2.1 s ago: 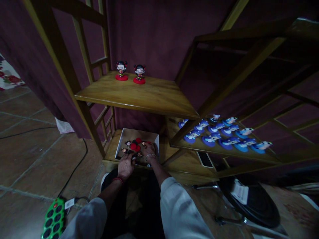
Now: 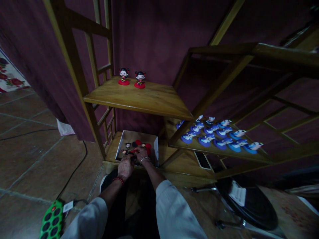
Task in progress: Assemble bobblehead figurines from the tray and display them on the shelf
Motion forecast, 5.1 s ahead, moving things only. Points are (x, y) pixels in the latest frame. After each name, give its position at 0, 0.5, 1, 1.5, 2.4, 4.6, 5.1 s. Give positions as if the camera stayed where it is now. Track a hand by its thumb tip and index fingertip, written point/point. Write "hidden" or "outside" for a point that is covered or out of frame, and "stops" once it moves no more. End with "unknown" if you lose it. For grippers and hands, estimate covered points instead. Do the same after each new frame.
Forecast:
black-haired bobblehead doll: (134, 159) (134, 160) (134, 161) (134, 161) (138, 161) (142, 158) (142, 157)
round red figurine base: (132, 151) (134, 154) hidden hidden hidden (132, 157) (133, 158)
right hand: (136, 152)/(133, 151) (139, 156)/(133, 155) (139, 157)/(134, 155) (136, 162)/(133, 159) unknown

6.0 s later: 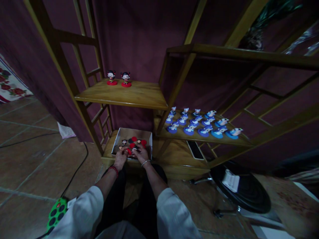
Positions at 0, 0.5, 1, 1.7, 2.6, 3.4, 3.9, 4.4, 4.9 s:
black-haired bobblehead doll: (135, 151) (134, 151) (136, 154) (133, 155) (123, 163) (118, 168) (118, 168) (118, 170) (122, 166)
round red figurine base: (129, 152) (128, 153) (130, 158) (125, 160) (112, 172) (106, 175) (105, 173) (106, 174) (109, 173)
left hand: (128, 150)/(128, 148) (131, 154)/(130, 148) (132, 160)/(132, 154) (125, 162)/(125, 156) (109, 175)/(114, 165) (103, 179)/(109, 166) (102, 179)/(108, 166) (104, 179)/(108, 167) (108, 177)/(111, 167)
right hand: (133, 150)/(135, 146) (132, 151)/(135, 149) (135, 152)/(137, 149) (128, 157)/(133, 151) (118, 170)/(123, 157) (111, 174)/(116, 164) (110, 174)/(116, 164) (110, 174)/(115, 166) (116, 170)/(119, 162)

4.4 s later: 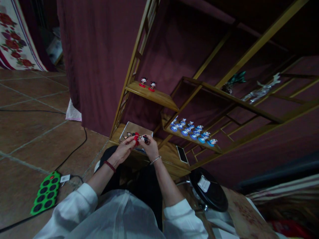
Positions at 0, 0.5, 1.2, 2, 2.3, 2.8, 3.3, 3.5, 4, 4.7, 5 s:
black-haired bobblehead doll: (144, 139) (145, 139) (149, 139) (152, 140) (151, 140) (150, 139) (150, 138) (150, 138) (149, 139) (148, 137) (148, 136)
round red figurine base: (136, 139) (138, 140) (143, 139) (146, 141) (147, 141) (146, 141) stops
left hand: (136, 141)/(137, 136) (138, 141)/(138, 137) (144, 141)/(143, 138) (147, 141)/(146, 141) (147, 141)/(146, 140) (146, 141)/(145, 138) (145, 140)/(145, 136) stops
right hand: (139, 140)/(141, 137) (141, 140)/(142, 137) (145, 141)/(146, 135) (149, 142)/(148, 137) (149, 141)/(148, 137) (147, 140)/(147, 137) (148, 140)/(147, 134) (149, 140)/(147, 134) (147, 140)/(146, 134) stops

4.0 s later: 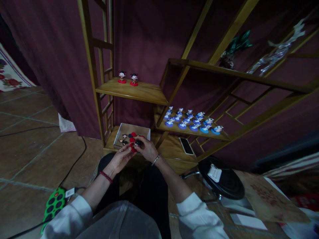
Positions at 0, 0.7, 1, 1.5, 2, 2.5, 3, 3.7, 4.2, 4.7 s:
black-haired bobblehead doll: (138, 144) (136, 143) (135, 141) (135, 138) (133, 139) (132, 134) (132, 127) (133, 126) (135, 125) (137, 123)
round red figurine base: (133, 148) (133, 148) (132, 146) (131, 143) (130, 144) (130, 140) (130, 134) (132, 132) (134, 130) (136, 128)
left hand: (132, 148)/(133, 144) (131, 148)/(132, 143) (131, 147)/(132, 142) (130, 144)/(131, 139) (128, 145)/(129, 140) (128, 140)/(129, 135) (128, 135)/(129, 130) (130, 133)/(131, 126) (132, 130)/(132, 125) (135, 129)/(134, 124)
right hand: (136, 147)/(134, 139) (135, 146)/(130, 140) (134, 144)/(130, 140) (133, 141)/(129, 139) (131, 142)/(127, 139) (131, 137)/(126, 129) (131, 136)/(130, 120) (131, 136)/(131, 128) (132, 134)/(132, 126) (134, 133)/(134, 125)

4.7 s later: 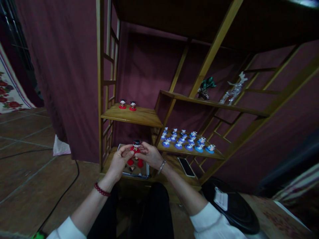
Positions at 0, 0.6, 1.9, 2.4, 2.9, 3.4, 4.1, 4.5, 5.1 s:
black-haired bobblehead doll: (137, 145) (138, 139) (145, 118) (145, 113) (143, 110) (143, 108) (143, 107) stops
round red figurine base: (136, 150) (137, 144) (143, 124) (143, 119) (143, 116) (143, 114) (142, 112) stops
left hand: (135, 151)/(134, 146) (137, 148)/(135, 141) (141, 127)/(140, 124) (139, 122)/(141, 116) (141, 120)/(143, 114) (142, 119)/(144, 114) (144, 117)/(141, 115) stops
right hand: (134, 156)/(134, 147) (137, 149)/(137, 141) (143, 128)/(143, 121) (143, 122)/(143, 115) (142, 118)/(142, 111) unknown

